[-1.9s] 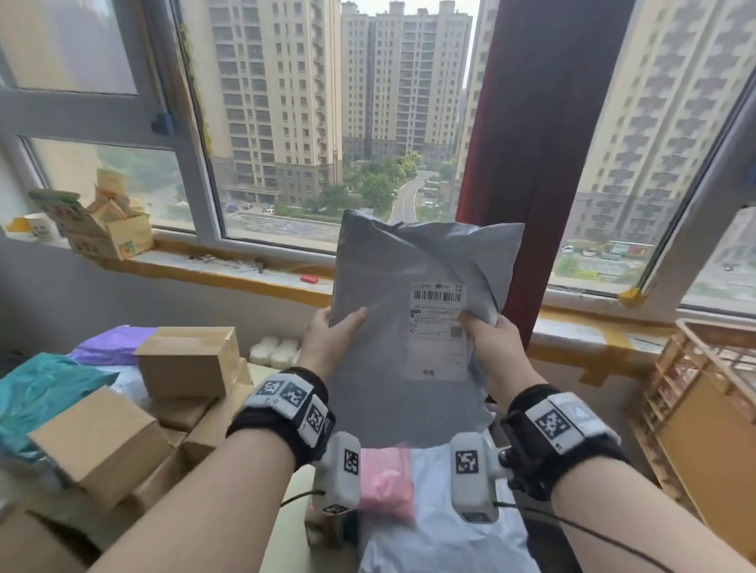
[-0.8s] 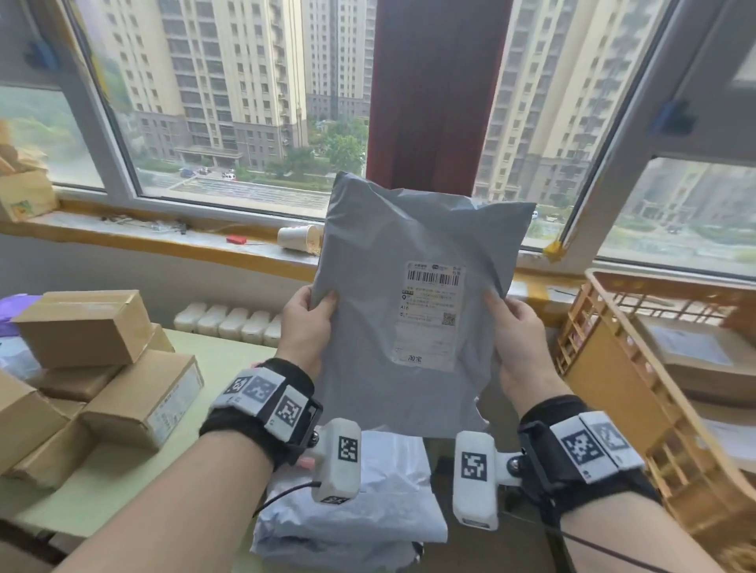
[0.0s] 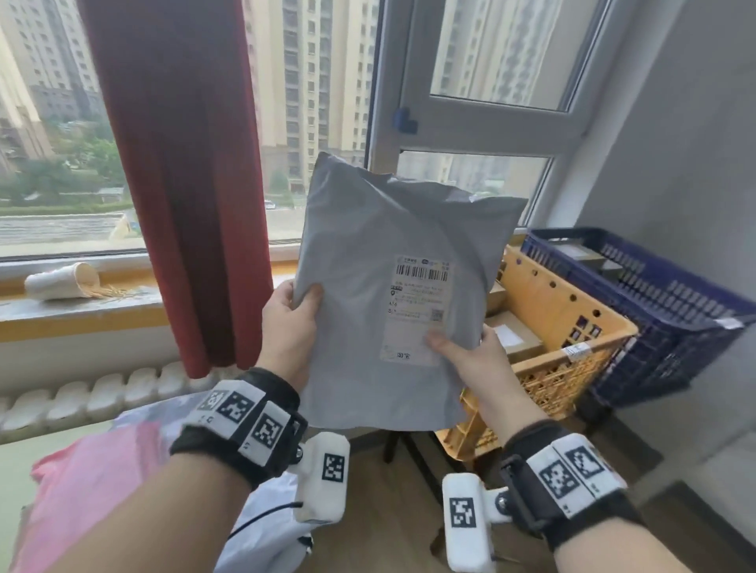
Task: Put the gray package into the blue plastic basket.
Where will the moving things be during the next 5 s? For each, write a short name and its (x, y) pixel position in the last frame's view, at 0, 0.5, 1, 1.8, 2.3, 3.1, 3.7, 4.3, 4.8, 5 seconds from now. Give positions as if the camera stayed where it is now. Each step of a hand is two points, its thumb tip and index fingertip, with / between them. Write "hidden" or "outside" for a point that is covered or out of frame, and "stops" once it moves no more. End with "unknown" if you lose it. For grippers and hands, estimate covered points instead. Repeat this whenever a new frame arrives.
gray plastic mailer package: (396, 295) (565, 262) (724, 254) (734, 211) (691, 280) (648, 329) (648, 335) (633, 347) stops
left hand: (318, 287)/(320, 286) (466, 242)/(471, 240) (621, 231)/(629, 231) (663, 198)/(664, 200) (646, 254)/(652, 256) (608, 317)/(601, 313) (639, 350)/(598, 317) (627, 364)/(586, 327) stops
right hand: (420, 329)/(449, 317) (556, 305)/(562, 294) (695, 292)/(692, 286) outside (702, 249)/(711, 231) (666, 338)/(613, 313) (656, 353)/(604, 320) (649, 362)/(596, 329) stops

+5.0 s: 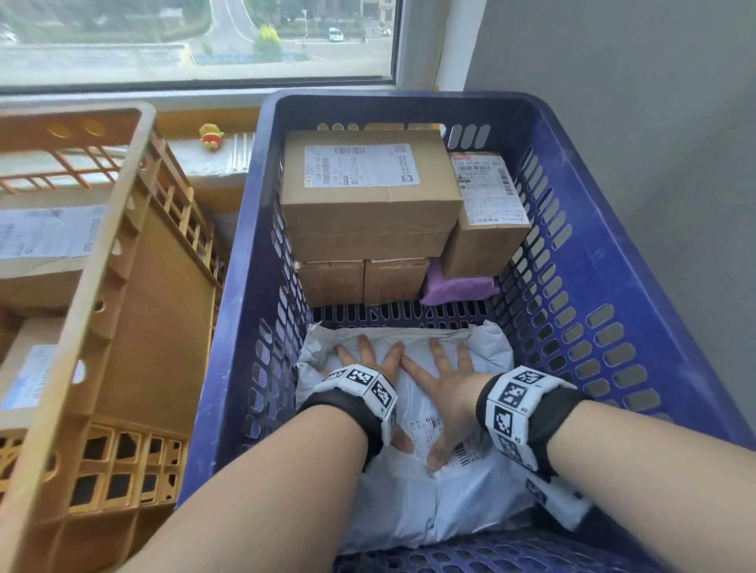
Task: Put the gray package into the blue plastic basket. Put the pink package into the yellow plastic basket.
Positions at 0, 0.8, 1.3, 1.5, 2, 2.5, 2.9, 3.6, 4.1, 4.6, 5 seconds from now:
gray plastic mailer package: (416, 437) (401, 468) (401, 468) (401, 468) hidden hidden hidden hidden hidden hidden hidden
left hand: (406, 451)/(399, 338) (392, 375)/(384, 345) (195, 299)/(199, 262) (17, 328)/(33, 305) outside unknown
right hand: (440, 466)/(404, 350) (389, 382)/(404, 341) (212, 331)/(244, 298) outside/(71, 341) outside unknown

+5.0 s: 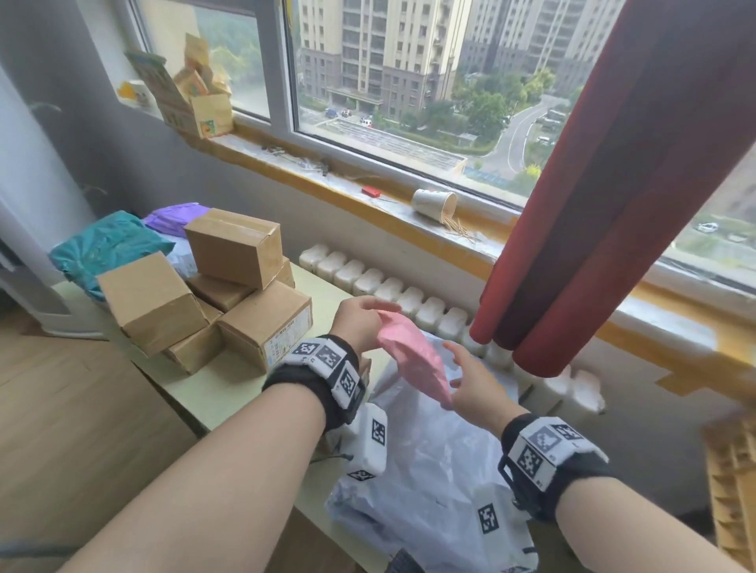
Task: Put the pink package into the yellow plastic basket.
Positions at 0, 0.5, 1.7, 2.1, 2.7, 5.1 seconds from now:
pink plastic mailer package: (415, 356) (455, 325) (489, 342) (513, 312) (543, 332) outside
left hand: (368, 331)/(400, 314) (408, 299)/(423, 303) (469, 299)/(444, 227) (493, 306)/(487, 300) (519, 321)/(513, 314) unknown
right hand: (441, 397)/(438, 345) (463, 346)/(467, 327) (533, 336)/(510, 340) (548, 322)/(536, 313) (587, 345)/(572, 334) outside

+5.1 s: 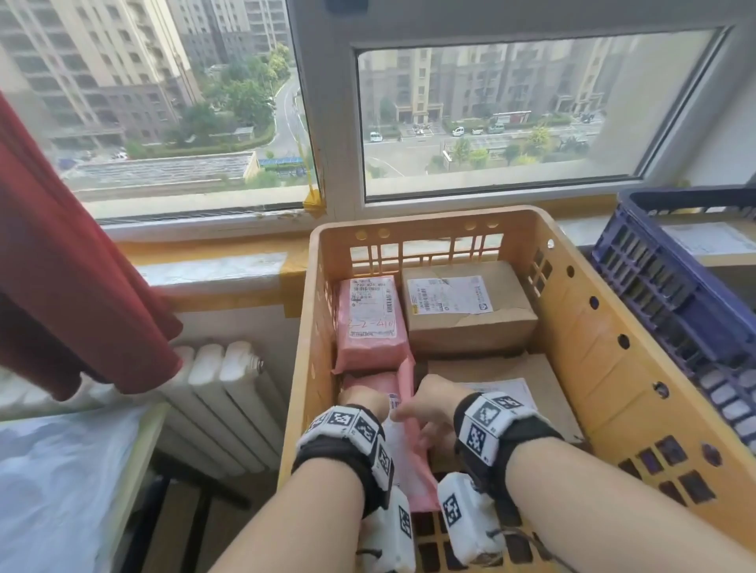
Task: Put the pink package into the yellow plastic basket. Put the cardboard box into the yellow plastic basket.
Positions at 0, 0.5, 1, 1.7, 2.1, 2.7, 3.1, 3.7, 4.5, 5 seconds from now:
pink plastic mailer package: (399, 435) (413, 459) (410, 464) stops
right hand: (396, 419)/(413, 417) (402, 446)/(395, 429) (385, 446)/(386, 443) (404, 414)/(399, 396) unknown

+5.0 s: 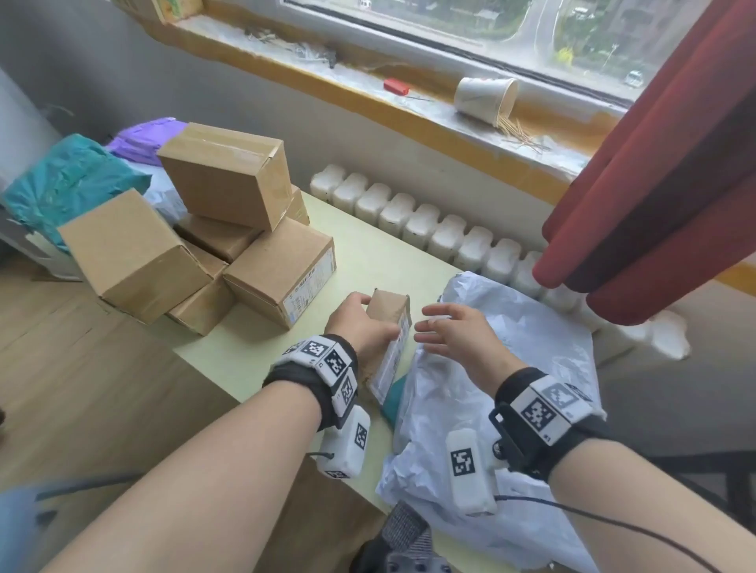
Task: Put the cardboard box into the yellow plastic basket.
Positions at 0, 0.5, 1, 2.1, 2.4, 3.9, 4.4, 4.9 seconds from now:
small flat cardboard box with white label: (389, 339) (425, 253) (463, 254) (599, 307) (721, 389) outside outside outside
left hand: (396, 327)/(375, 298) (404, 227)/(420, 234) (432, 226)/(445, 227) (579, 265)/(564, 268) (692, 331)/(669, 320) outside outside outside
right hand: (433, 325)/(424, 314) (464, 245)/(454, 251) (483, 256)/(480, 247) (633, 314)/(621, 303) outside/(752, 386) outside outside outside

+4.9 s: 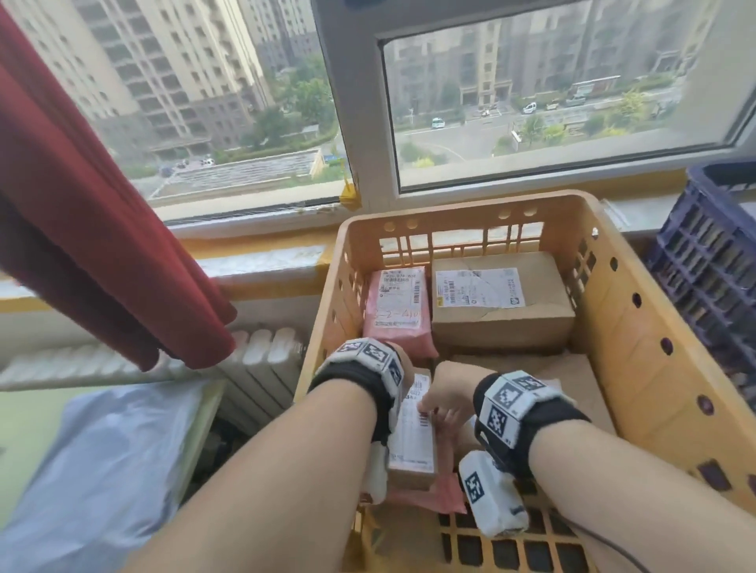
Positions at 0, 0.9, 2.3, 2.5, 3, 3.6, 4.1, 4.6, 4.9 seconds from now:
small flat cardboard box with white label: (410, 428) (421, 419) (418, 412) (418, 412) (418, 412) hidden hidden hidden hidden
left hand: (401, 401)/(387, 392) (417, 401)/(400, 395) (409, 357)/(397, 352) (392, 345)/(376, 343) (284, 313)/(292, 315) outside outside outside outside
right hand: (419, 406)/(432, 407) (441, 392)/(436, 384) (427, 357)/(431, 349) (402, 348)/(413, 346) (281, 307)/(302, 337) outside outside outside outside

